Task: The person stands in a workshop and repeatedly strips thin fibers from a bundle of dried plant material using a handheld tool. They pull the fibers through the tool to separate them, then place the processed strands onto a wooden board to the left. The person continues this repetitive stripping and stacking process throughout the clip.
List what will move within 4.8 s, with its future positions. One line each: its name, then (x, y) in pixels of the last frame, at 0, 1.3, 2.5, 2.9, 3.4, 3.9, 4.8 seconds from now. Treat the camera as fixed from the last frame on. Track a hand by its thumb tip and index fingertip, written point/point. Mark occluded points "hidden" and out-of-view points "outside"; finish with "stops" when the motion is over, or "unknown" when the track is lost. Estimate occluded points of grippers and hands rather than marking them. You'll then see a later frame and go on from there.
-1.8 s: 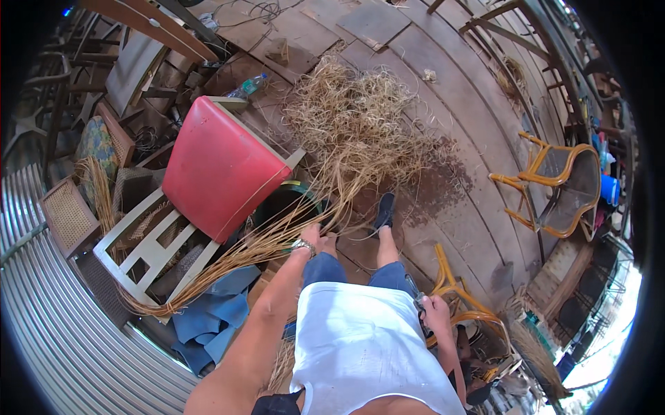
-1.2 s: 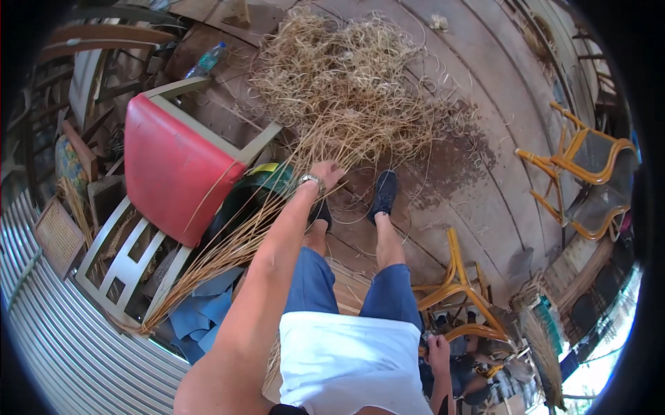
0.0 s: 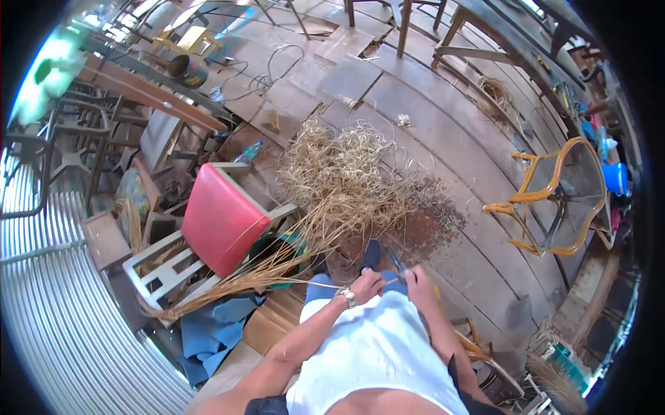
black-handled knife: (398, 265) (389, 243) (496, 225) (386, 233) (413, 238) (413, 204) (413, 258)
long rattan strand: (338, 287) (388, 264) (377, 255) (385, 256) (370, 264) (389, 247) (394, 262)
left hand: (383, 281)/(380, 284) (393, 269)/(392, 267) (264, 257)/(257, 257) (388, 262)/(385, 260) (316, 263)/(310, 260) (378, 266)/(380, 260) (394, 252)/(395, 256)
right hand: (408, 273)/(411, 278) (407, 250)/(411, 256) (507, 229)/(506, 235) (409, 238)/(411, 240) (426, 240)/(428, 246) (423, 201)/(416, 209) (427, 261)/(426, 265)

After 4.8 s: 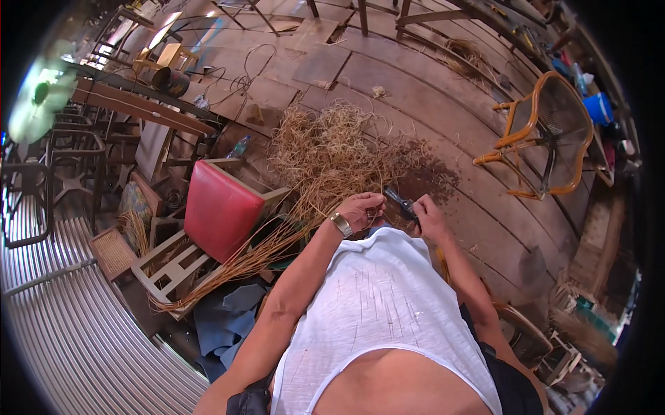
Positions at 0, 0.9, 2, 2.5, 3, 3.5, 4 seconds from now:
black-handled knife: (401, 203) (363, 190) (368, 187) (380, 181) (368, 193) (362, 194) (422, 161)
long rattan strand: (382, 207) (369, 208) (370, 206) (362, 212) (380, 206) (373, 207) (384, 204)
left hand: (379, 196)/(381, 200) (365, 217)/(361, 214) (356, 205)/(365, 215) (339, 223)/(338, 225) (377, 210)/(377, 216) (373, 206)/(370, 215) (344, 237)/(335, 243)
right hand: (415, 203)/(416, 208) (376, 194)/(380, 203) (381, 192)/(384, 202) (391, 185)/(394, 197) (381, 198)/(385, 207) (374, 197)/(379, 206) (434, 160)/(435, 171)

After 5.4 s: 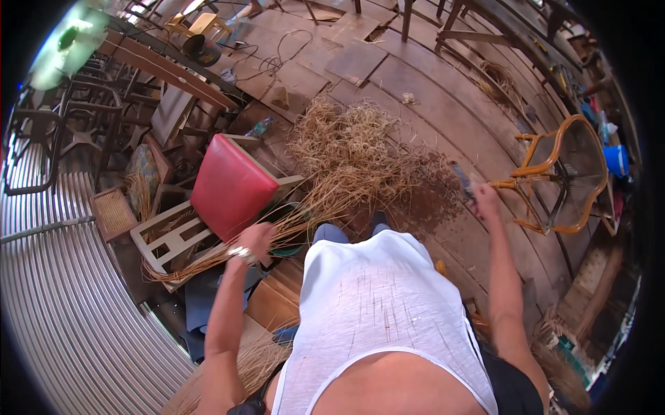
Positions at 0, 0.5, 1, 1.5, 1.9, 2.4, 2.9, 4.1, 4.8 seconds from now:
black-handled knife: (463, 183) (406, 205) (501, 227) (434, 205) (391, 191) (379, 195) (377, 178) (436, 147) (422, 162)
long rattan strand: (369, 211) (387, 220) (399, 228) (382, 224) (381, 208) (403, 196) (379, 202) (378, 181) (433, 190)
left hand: (274, 229)/(271, 229) (369, 222)/(361, 225) (309, 208)/(305, 213) (345, 197)/(346, 196) (367, 172)/(366, 175) (379, 126)/(380, 129) (371, 181)/(369, 191) (291, 209)/(295, 213) (256, 279)/(255, 276)
right hand: (472, 183)/(473, 193) (421, 211)/(423, 217) (510, 233)/(507, 240) (450, 210)/(452, 213) (410, 195)/(417, 196) (397, 209)/(404, 206) (391, 183)/(394, 196) (453, 147)/(452, 144) (433, 162)/(433, 164)

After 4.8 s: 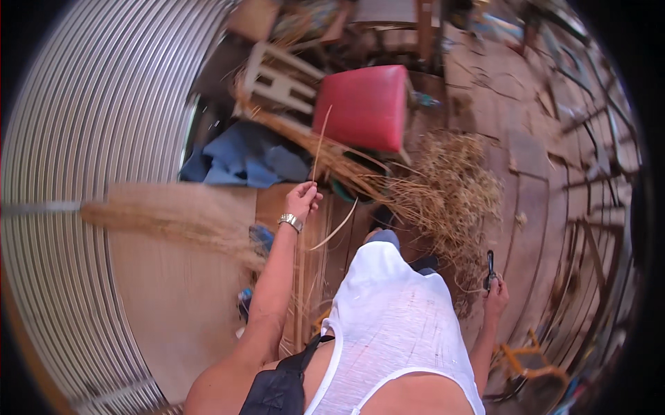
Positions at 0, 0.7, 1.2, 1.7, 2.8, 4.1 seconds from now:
black-handled knife: (490, 270) (470, 212) (427, 218) (439, 256) (476, 297) (473, 268)
long rattan strand: (473, 292) hidden hidden (454, 227) (411, 244) (493, 258)
thin split rattan strip: (315, 176) (191, 302) hidden hidden hidden hidden
left hand: (314, 188)/(315, 185) (207, 298)/(196, 299) (420, 213)/(438, 237) (445, 192)/(449, 199) (343, 182)/(339, 180) (485, 188)/(484, 188)
right hand: (495, 280)/(493, 280) (480, 213)/(483, 219) (440, 227)/(440, 228) (449, 267)/(459, 260) (480, 307)/(480, 308) (475, 278)/(470, 282)

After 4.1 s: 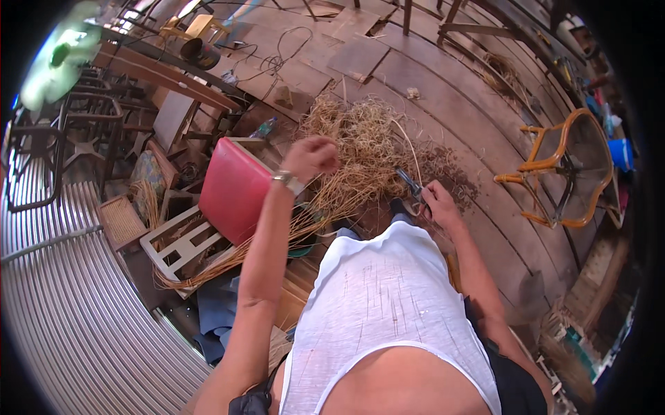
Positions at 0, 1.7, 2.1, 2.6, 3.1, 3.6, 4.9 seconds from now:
black-handled knife: (412, 187) (376, 184) (376, 188) (371, 182) (458, 130) (383, 204) (408, 187)
long rattan strand: (414, 161) (380, 196) (374, 194) (377, 201) (371, 195) (390, 199) (406, 199)
left hand: (334, 146)/(336, 145) (378, 153)/(375, 153) (368, 172)/(367, 178) (375, 211)/(369, 217) (251, 256)/(231, 252) (391, 144)/(397, 150) (409, 177)/(404, 171)
right hand: (423, 190)/(424, 196) (384, 185)/(386, 186) (384, 185)/(389, 191) (385, 180)/(392, 191) (472, 131)/(472, 134) (393, 200)/(397, 195) (410, 188)/(414, 189)

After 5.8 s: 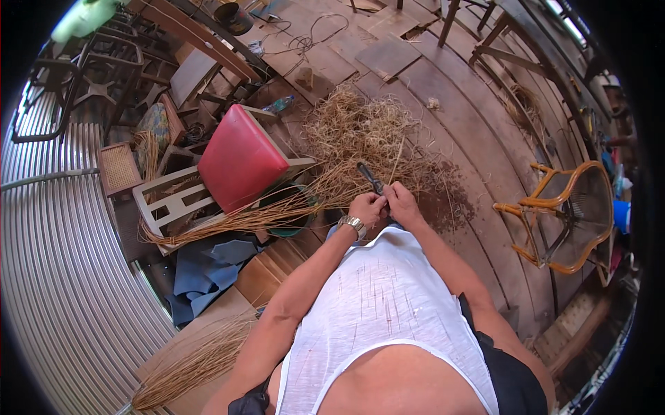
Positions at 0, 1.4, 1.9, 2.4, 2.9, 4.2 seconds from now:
black-handled knife: (371, 179) (448, 157) (404, 173) (483, 153) (380, 170) (487, 204)
long rattan strand: (391, 185) (413, 198) (415, 186) (399, 204) (393, 184) (390, 227)
left hand: (384, 197)/(382, 207) (360, 227)/(353, 240) (362, 212)/(358, 200) (309, 238)/(302, 249) (386, 186)/(389, 199) (291, 236)/(289, 237)
right hand: (385, 187)/(389, 197) (459, 163)/(459, 174) (417, 177)/(420, 189) (488, 158)/(488, 170) (395, 176)/(399, 188) (496, 205)/(498, 209)

